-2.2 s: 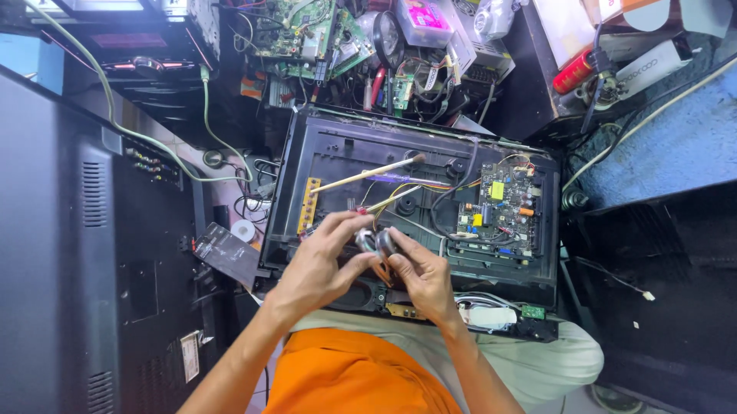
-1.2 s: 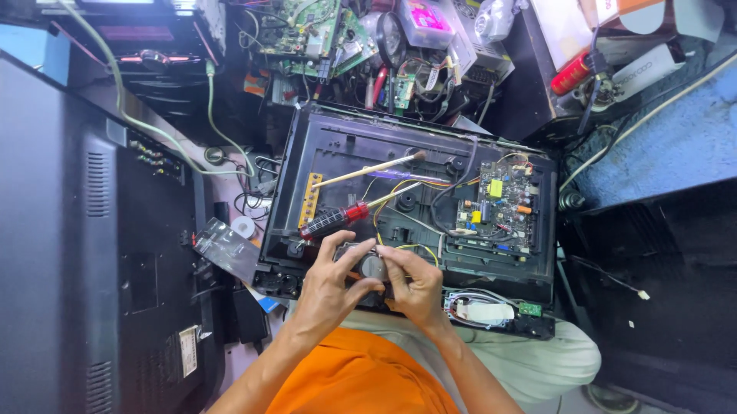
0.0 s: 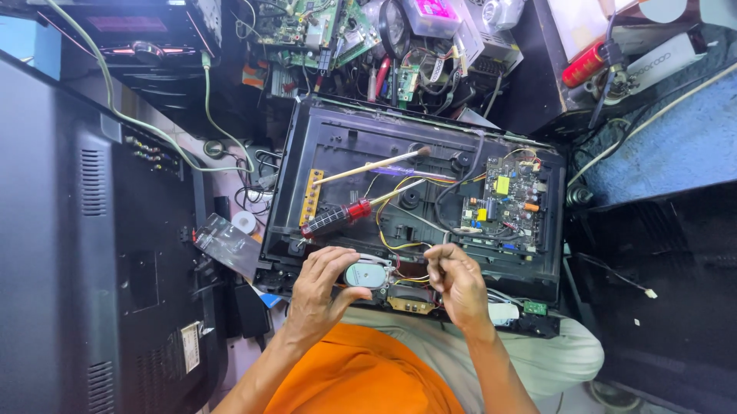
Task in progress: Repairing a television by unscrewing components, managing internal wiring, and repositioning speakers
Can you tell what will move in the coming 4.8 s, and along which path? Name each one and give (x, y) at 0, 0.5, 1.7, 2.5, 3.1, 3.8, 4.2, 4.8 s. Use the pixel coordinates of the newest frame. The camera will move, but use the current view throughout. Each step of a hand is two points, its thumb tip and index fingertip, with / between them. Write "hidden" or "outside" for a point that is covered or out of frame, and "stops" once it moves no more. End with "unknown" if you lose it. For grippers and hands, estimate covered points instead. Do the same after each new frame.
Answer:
oval metal speaker with round silver magnet: (366, 275) (357, 282) (355, 283) (356, 289) (349, 285) (338, 275) (348, 290) (350, 291)
left hand: (373, 293)/(358, 256) (361, 302)/(348, 267) (355, 300)/(346, 269) (355, 309)/(347, 273) (347, 298)/(340, 266) (332, 283)/(327, 258) (345, 306)/(338, 273) (348, 310)/(343, 275)
right hand: (441, 261)/(429, 253) (388, 303)/(392, 278) (390, 299)/(400, 271) (387, 310)/(383, 281) (392, 302)/(397, 280) (396, 305)/(397, 294) (381, 308)/(384, 281) (376, 310)/(379, 295)

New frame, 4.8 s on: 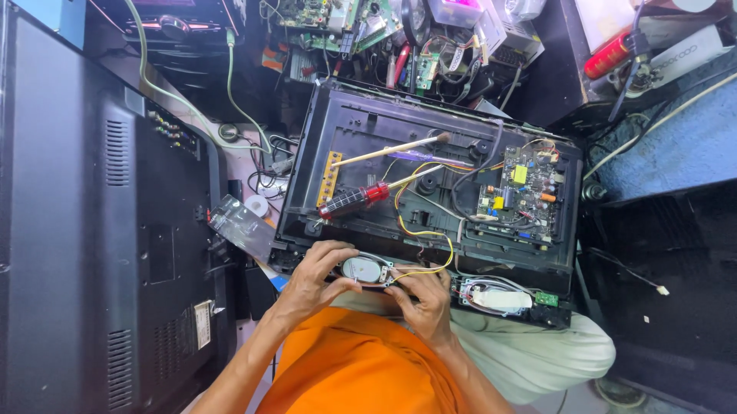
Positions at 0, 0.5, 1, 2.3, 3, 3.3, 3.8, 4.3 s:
left hand: (360, 288)/(356, 253) (330, 285)/(323, 250) (324, 275)/(323, 251) (320, 265)/(325, 257) (325, 267)/(325, 258) (325, 266)/(323, 263) (338, 290)/(345, 243) (348, 283)/(352, 251)

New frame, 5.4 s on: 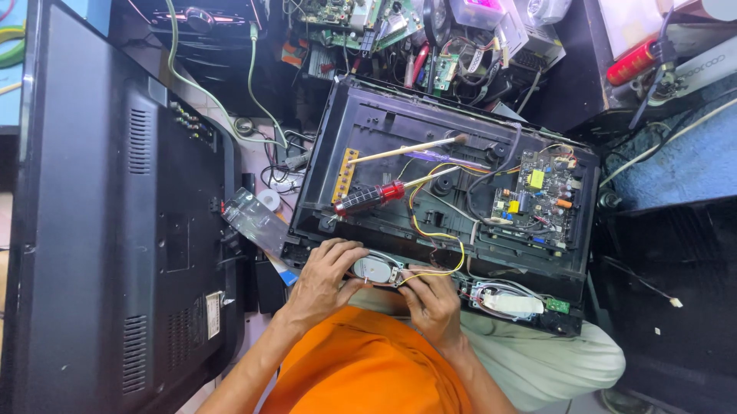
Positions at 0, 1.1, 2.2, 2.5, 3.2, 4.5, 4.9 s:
left hand: (362, 283)/(367, 250) (360, 283)/(369, 252) (373, 282)/(373, 250) (371, 281)/(369, 246) (343, 274)/(339, 248) (334, 260)/(338, 248) (332, 264)/(337, 248)

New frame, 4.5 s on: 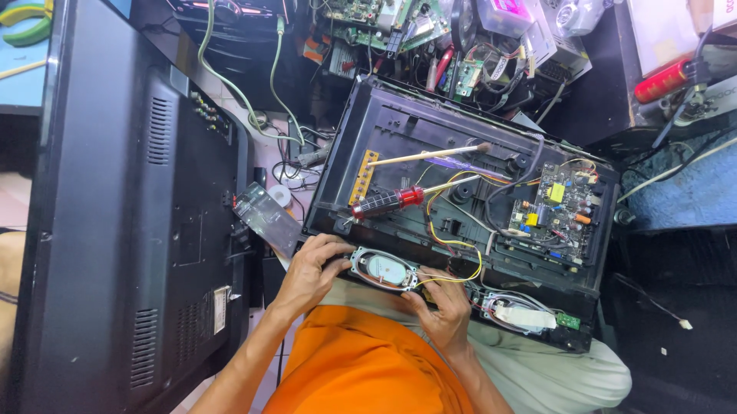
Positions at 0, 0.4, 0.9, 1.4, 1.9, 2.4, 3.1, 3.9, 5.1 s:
left hand: (348, 263)/(353, 251) (345, 267)/(351, 251) (344, 269)/(349, 252) (340, 264)/(344, 261) (340, 263)/(342, 265) (343, 262)/(345, 260) stops

